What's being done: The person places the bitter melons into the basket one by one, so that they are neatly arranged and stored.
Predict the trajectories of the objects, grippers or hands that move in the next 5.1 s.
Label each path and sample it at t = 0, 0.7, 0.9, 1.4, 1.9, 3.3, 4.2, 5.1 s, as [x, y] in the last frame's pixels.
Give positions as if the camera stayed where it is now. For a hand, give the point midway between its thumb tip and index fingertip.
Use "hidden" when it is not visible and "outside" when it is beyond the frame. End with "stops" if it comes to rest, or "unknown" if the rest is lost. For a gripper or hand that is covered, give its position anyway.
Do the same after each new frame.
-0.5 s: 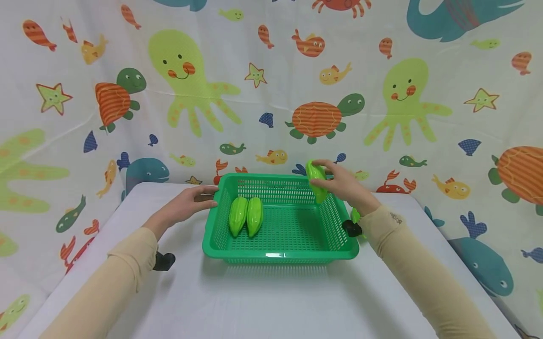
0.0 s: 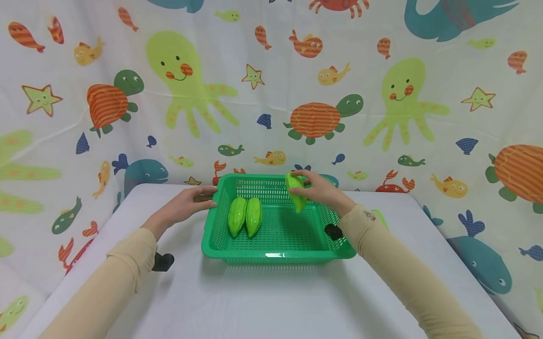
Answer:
green bitter melon: [295, 192] [286, 209] [284, 212] [279, 218] [276, 223] stops
right hand: [285, 183] [274, 200] [271, 203] [266, 210] [261, 214] [265, 209] [324, 190] [372, 208]

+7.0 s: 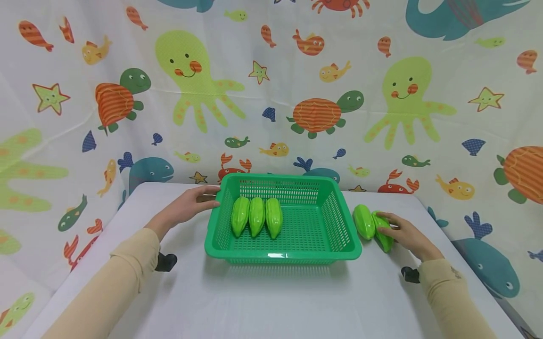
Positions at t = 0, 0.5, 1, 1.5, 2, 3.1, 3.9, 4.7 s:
green bitter melon: [383, 232] [383, 232] [390, 214] [376, 194] [355, 182] [320, 181] [303, 192] [294, 206]
right hand: [373, 222] [373, 223] [383, 205] [371, 183] [350, 171] [311, 171] [292, 182] [283, 197]

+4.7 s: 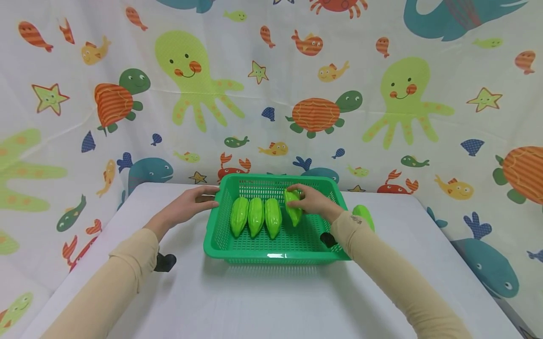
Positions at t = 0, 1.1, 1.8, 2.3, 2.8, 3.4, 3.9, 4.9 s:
green bitter melon: [293, 206] [290, 217] stops
right hand: [282, 198] [278, 209] [279, 206] [284, 198] [290, 195] [309, 187] [334, 185] [364, 196]

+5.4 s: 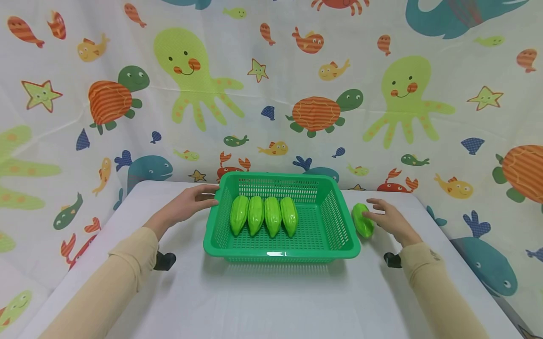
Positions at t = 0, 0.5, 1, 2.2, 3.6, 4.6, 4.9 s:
green bitter melon: [362, 220] [362, 220] [362, 220] [366, 199] [325, 183] [307, 202] [306, 207]
right hand: [361, 208] [356, 212] [353, 214] [360, 193] [316, 176] [295, 196] [295, 202]

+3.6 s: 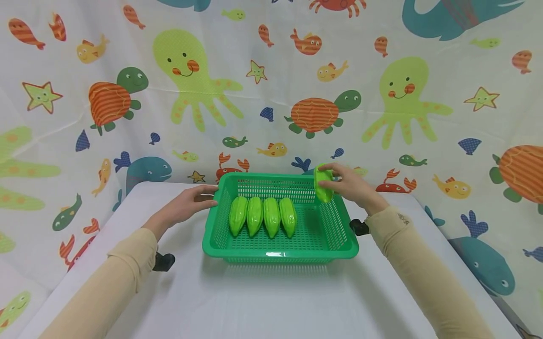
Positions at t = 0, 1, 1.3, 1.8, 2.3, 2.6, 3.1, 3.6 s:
green bitter melon: [323, 184] [305, 202] [305, 208] [306, 214] stops
right hand: [314, 177] [294, 197] [294, 202] [294, 209] [291, 211] [292, 212] [293, 211] [296, 204]

